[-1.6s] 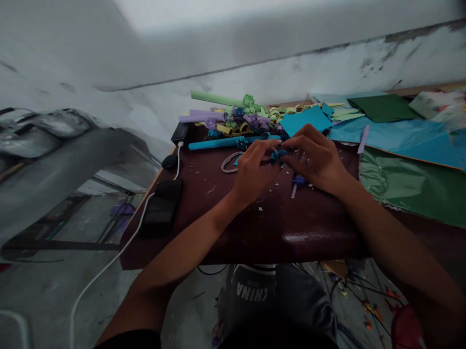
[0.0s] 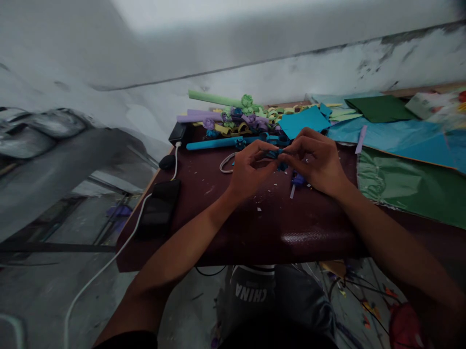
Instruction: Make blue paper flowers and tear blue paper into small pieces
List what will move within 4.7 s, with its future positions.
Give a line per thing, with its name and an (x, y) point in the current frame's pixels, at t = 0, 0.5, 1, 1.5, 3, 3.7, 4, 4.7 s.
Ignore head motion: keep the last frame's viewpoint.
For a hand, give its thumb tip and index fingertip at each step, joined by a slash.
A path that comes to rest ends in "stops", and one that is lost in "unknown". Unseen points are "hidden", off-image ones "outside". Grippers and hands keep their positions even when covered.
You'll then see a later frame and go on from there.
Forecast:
small blue paper flower: (277, 157) (277, 159) (277, 160) (277, 161) (278, 161) (277, 163) (278, 167) (278, 173)
left hand: (285, 160)/(275, 152) (285, 162)/(274, 159) (287, 162)/(273, 158) (286, 163)/(274, 158) (287, 162)/(275, 156) (286, 165)/(276, 161) (283, 165)/(276, 161) (283, 167)/(276, 165)
right hand: (280, 156)/(287, 157) (279, 160)/(285, 160) (278, 159)/(283, 157) (280, 159)/(282, 157) (280, 158)/(283, 159) (280, 163)/(287, 165) (281, 165)/(285, 167) (279, 165)/(283, 166)

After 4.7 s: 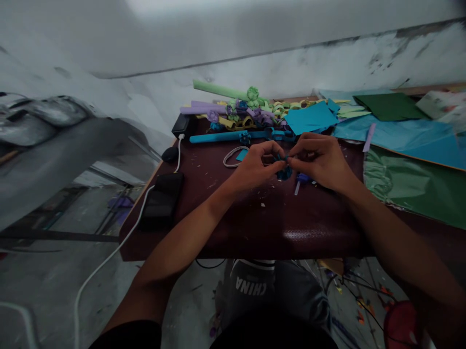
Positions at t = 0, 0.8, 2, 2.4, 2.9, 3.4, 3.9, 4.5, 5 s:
small blue paper flower: (285, 169) (283, 169) (284, 160) stops

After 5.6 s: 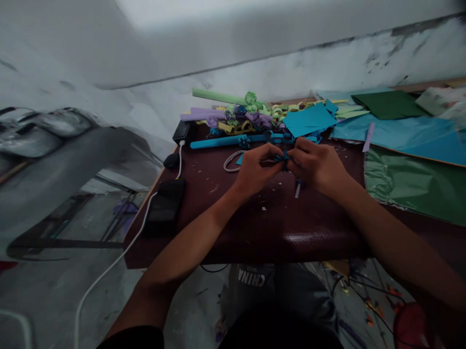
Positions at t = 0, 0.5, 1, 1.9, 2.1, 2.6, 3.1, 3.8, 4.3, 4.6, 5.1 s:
left hand: (284, 163)/(283, 158) (283, 162)/(281, 159) (291, 162)/(280, 159) (292, 162)/(280, 157) (292, 162)/(280, 157) (294, 163)/(280, 157) (293, 162)/(280, 157) (294, 164)/(282, 158) (292, 162)/(282, 158) (292, 163)/(282, 158) (286, 166)/(284, 161)

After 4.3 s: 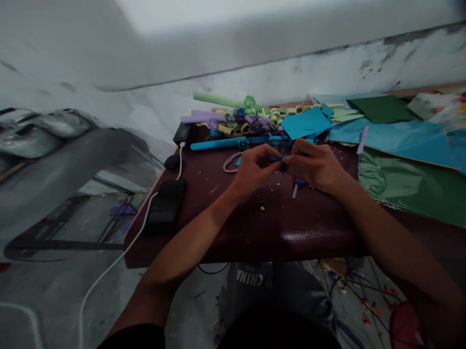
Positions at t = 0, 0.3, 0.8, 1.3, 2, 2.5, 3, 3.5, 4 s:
left hand: (289, 163)/(279, 160) (289, 164)/(280, 159) (283, 167)/(282, 162) (280, 167)/(281, 162) (282, 168)/(282, 162) (285, 170)/(283, 164) stops
right hand: (287, 165)/(288, 169) (289, 166)/(288, 168) (288, 162)/(282, 159) (287, 163)/(284, 164) (285, 163)/(284, 162) (287, 164)/(289, 166) stops

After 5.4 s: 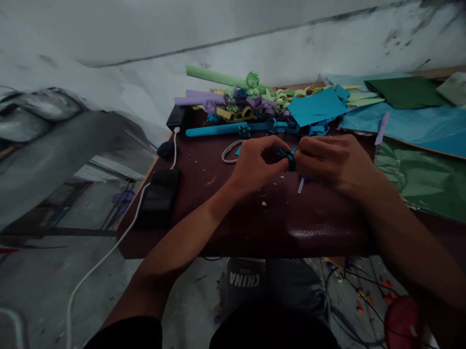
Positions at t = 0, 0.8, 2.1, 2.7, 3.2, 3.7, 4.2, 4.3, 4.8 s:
small blue paper flower: (290, 158) (288, 156) (293, 159) (294, 163) (289, 161) (291, 164) (291, 168) stops
left hand: (289, 161)/(289, 154) (288, 159)/(286, 153) (300, 163)/(289, 156) (300, 167)/(289, 157) (289, 164)/(289, 156) (292, 168)/(289, 159) (295, 173)/(289, 163) stops
right hand: (298, 158)/(298, 166) (298, 156)/(296, 157) (299, 153)/(292, 152) (294, 151)/(293, 156) (295, 160)/(294, 163) (295, 161)/(292, 160) (294, 163)/(294, 165) stops

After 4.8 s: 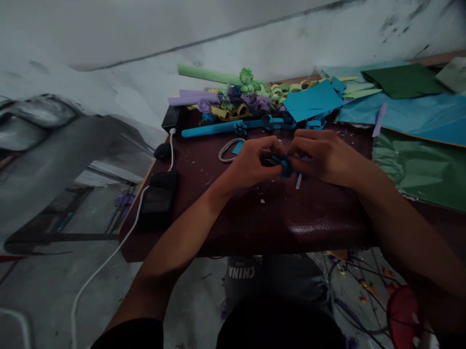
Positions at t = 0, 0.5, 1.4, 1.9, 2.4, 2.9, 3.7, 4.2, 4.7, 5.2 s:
small blue paper flower: (285, 166) (285, 166) (284, 168) (282, 164) (282, 161) (282, 158) (283, 155) (283, 143) stops
left hand: (292, 171)/(283, 161) (291, 170)/(282, 160) (292, 171)/(281, 162) (292, 164)/(278, 159) (291, 164)/(281, 156) (290, 160)/(278, 146) (283, 154)/(279, 136) (293, 159)/(283, 134) (283, 153)/(282, 136) (283, 154)/(283, 136)
right hand: (290, 160)/(294, 164) (287, 156)/(294, 164) (287, 163)/(292, 169) (286, 161)/(291, 167) (286, 163)/(289, 163) (288, 160)/(283, 159) (287, 155)/(283, 153) (293, 145)/(284, 143) (293, 142)/(290, 139) (296, 137)/(293, 135)

